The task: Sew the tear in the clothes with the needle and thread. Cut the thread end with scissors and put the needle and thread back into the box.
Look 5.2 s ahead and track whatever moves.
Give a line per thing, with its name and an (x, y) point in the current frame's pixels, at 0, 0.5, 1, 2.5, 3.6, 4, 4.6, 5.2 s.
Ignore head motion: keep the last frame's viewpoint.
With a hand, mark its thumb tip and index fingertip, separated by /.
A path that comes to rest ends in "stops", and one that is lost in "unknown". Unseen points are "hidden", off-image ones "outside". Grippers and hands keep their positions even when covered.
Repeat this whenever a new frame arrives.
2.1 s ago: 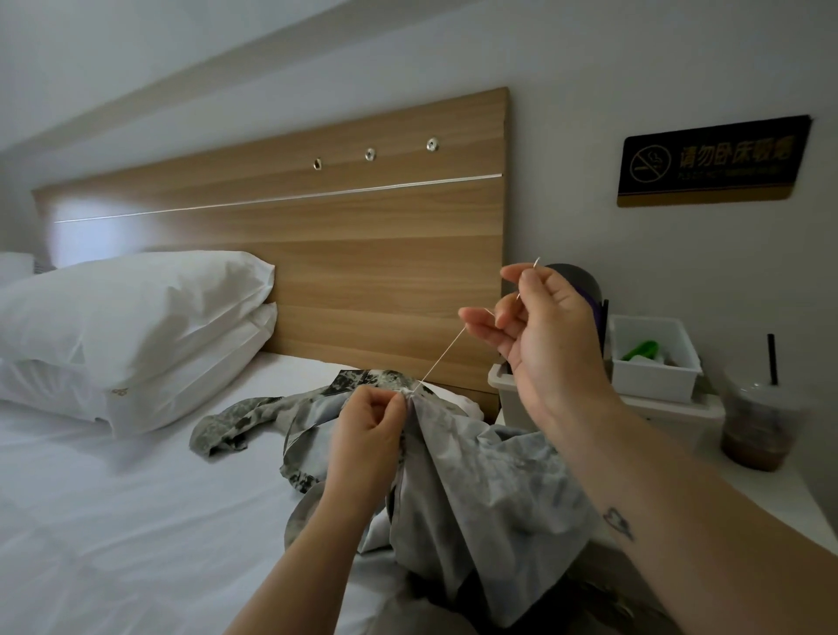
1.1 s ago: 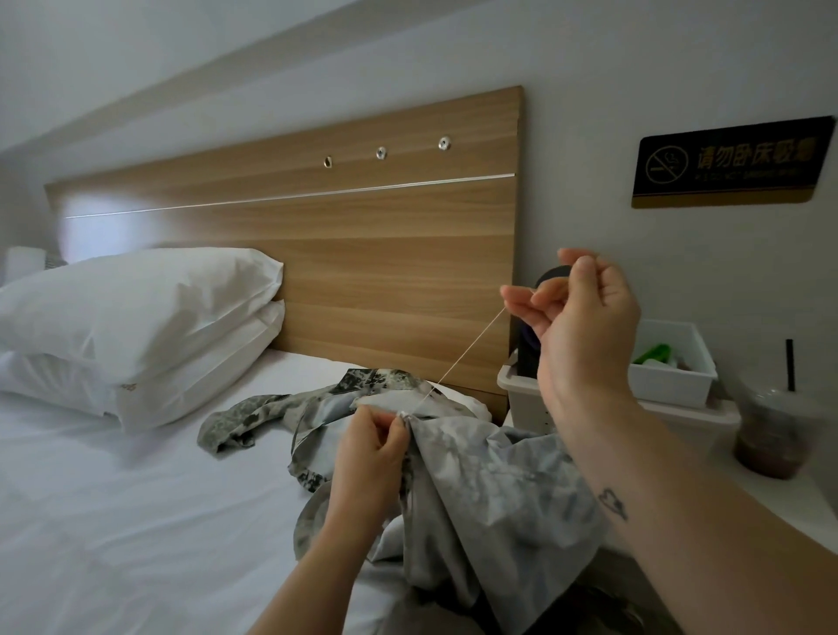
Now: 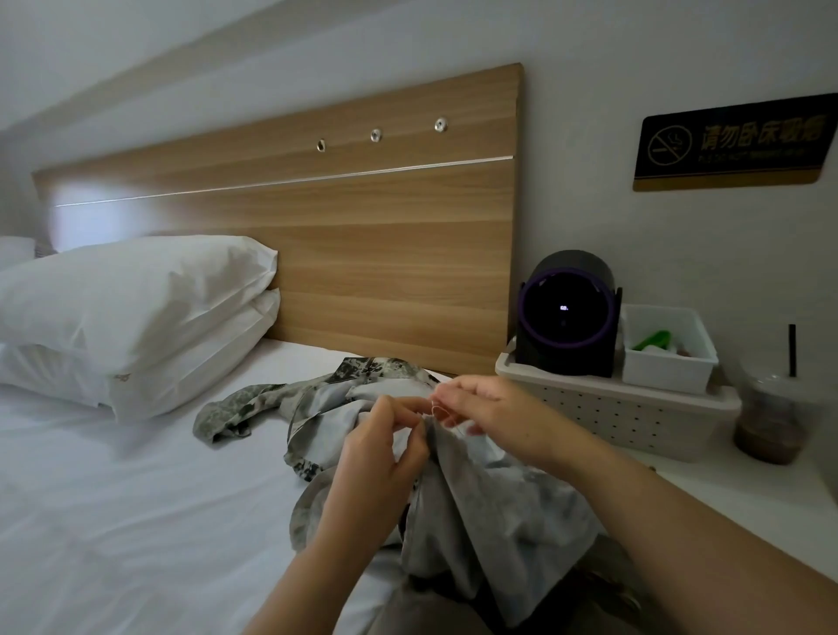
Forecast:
gray patterned garment: (432, 471) (434, 471) (435, 472) (433, 479) (434, 455) (448, 427) (443, 406) (443, 421)
needle with white thread: (433, 405) (440, 389) (464, 366) (473, 366) (545, 367) hidden hidden hidden
green thread snips: (653, 340) (653, 340) (653, 340) (653, 340) (653, 340) (653, 340) (646, 334) (670, 307)
left hand: (420, 424)/(419, 431) (418, 429)/(421, 437) (419, 431)/(425, 441) (463, 432)/(458, 415) (531, 353)/(539, 357) (568, 325)/(582, 331) (571, 322)/(581, 329) (549, 341)/(562, 346)
right hand: (429, 386)/(419, 399) (440, 386)/(440, 405) (456, 349)/(451, 357) (471, 354)/(464, 366) (551, 363)/(544, 369) (659, 327)/(640, 330) (655, 335)/(646, 334) (697, 303)/(685, 301)

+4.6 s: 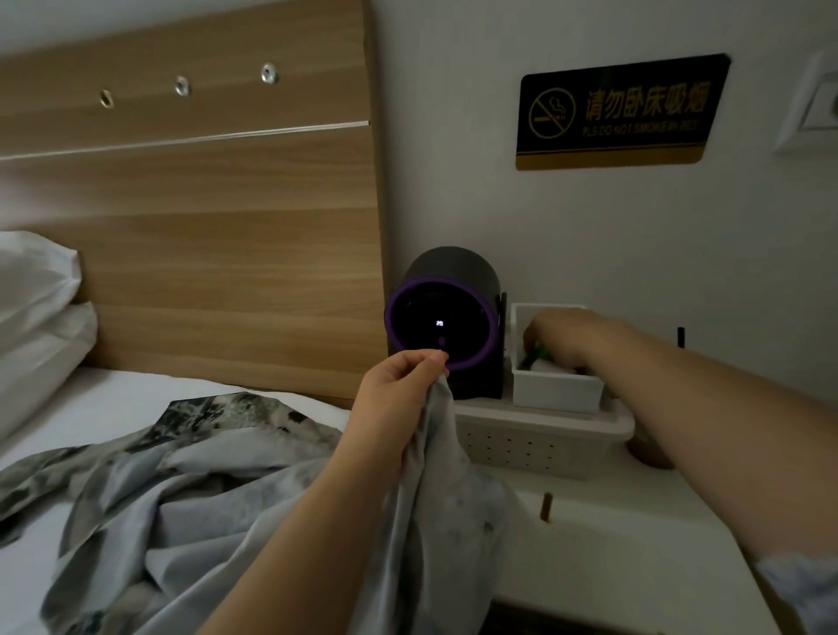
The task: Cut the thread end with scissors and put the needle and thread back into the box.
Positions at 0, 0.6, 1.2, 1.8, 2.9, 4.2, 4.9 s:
gray patterned garment: (262, 504) (256, 543) outside hidden outside (238, 594) outside
green thread snips: (533, 355) (556, 327) outside outside outside (329, 462) outside
left hand: (443, 350)/(454, 361) (416, 379)/(430, 388) (337, 633)/outside outside outside (217, 531)/(199, 499) outside
right hand: (546, 344)/(539, 339) (587, 306)/(576, 305) (391, 502)/(376, 579) outside outside (336, 454)/(344, 467) outside

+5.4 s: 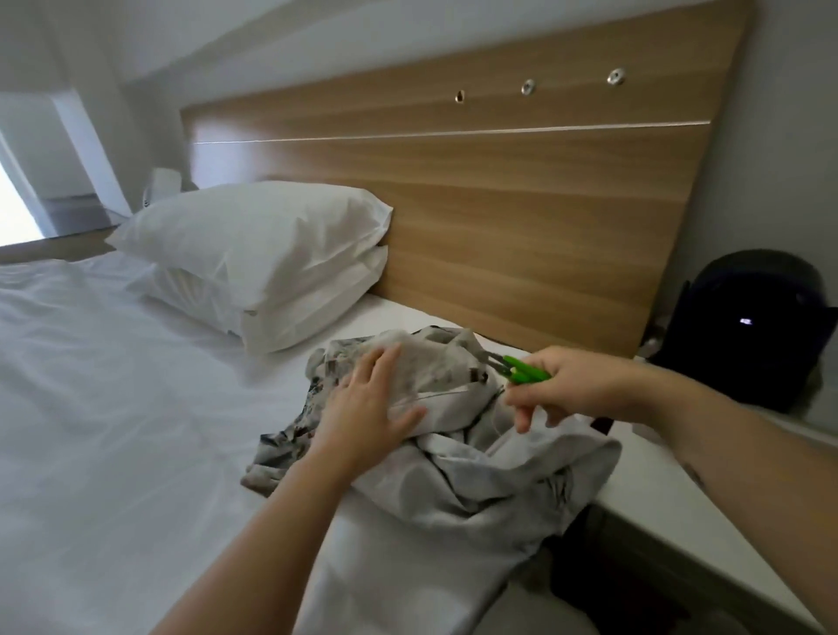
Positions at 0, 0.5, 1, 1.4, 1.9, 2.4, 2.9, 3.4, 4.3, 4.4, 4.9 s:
gray patterned garment: (439, 432) (439, 474) (451, 454) (378, 300) (419, 417) stops
needle with white thread: hidden hidden hidden hidden hidden (815, 298) outside outside (754, 448) (748, 450) (723, 457)
green thread snips: (519, 371) (511, 356) (547, 345) (548, 213) (550, 297) outside outside outside outside stops
white thread spool with green core: hidden hidden hidden hidden hidden hidden hidden hidden (787, 401) (743, 414) (666, 434)
left hand: (420, 404)/(402, 345) (455, 411)/(457, 414) (431, 430)/(428, 422) (317, 199)/(295, 186) (459, 331)/(447, 291) (766, 338)/(797, 361) (828, 286)/outside (825, 285)/outside (724, 383)/(750, 399) (708, 397)/(731, 402) (664, 416)/(673, 428)
right hand: (500, 398)/(507, 413) (489, 370)/(489, 381) (519, 361)/(520, 368) (506, 217)/(495, 224) (525, 305)/(514, 314) outside outside outside (772, 374)/(761, 366) (744, 392)/(735, 382) (700, 414)/(700, 416)

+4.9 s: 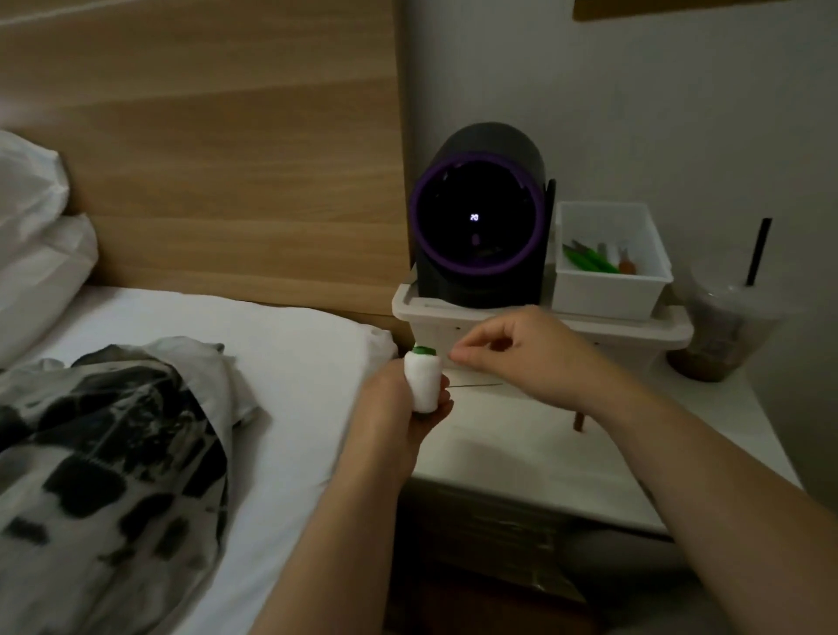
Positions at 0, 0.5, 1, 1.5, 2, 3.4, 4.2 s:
needle with white thread: (479, 385) (498, 442) (482, 339) (470, 348) (492, 329) (477, 343) (483, 360)
white thread spool with green core: (423, 378) (447, 403) (437, 404) (436, 405) (444, 391) (446, 393) (457, 403)
left hand: (421, 357)/(427, 371) (433, 372)/(446, 382) (413, 355)/(421, 378) (418, 360)/(424, 382) (457, 376)/(455, 360) (449, 378)/(447, 373) (457, 382)/(466, 376)
right hand: (440, 351)/(439, 353) (462, 423)/(446, 422) (475, 338)/(481, 322) (469, 336)/(473, 321) (494, 316)/(501, 300) (471, 335)/(480, 321) (496, 335)/(479, 344)

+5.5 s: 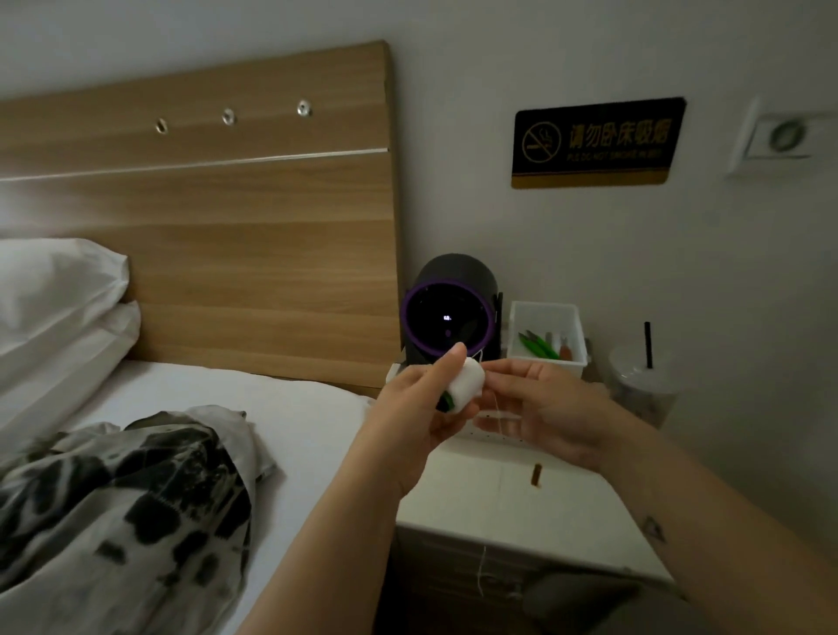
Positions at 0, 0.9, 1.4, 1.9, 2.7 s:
needle with white thread: (475, 355) (459, 313) (463, 338) (504, 352) hidden
white thread spool with green core: (461, 385) (456, 354) (431, 356) (472, 370) (542, 348)
left hand: (462, 347)/(469, 366) (446, 346)/(461, 360) (444, 353)/(429, 341) (455, 370)/(468, 354) (551, 353)/(543, 332)
right hand: (485, 374)/(459, 372) (493, 338)/(484, 335) (432, 379)/(425, 368) (463, 355)/(459, 366) (541, 348)/(539, 336)

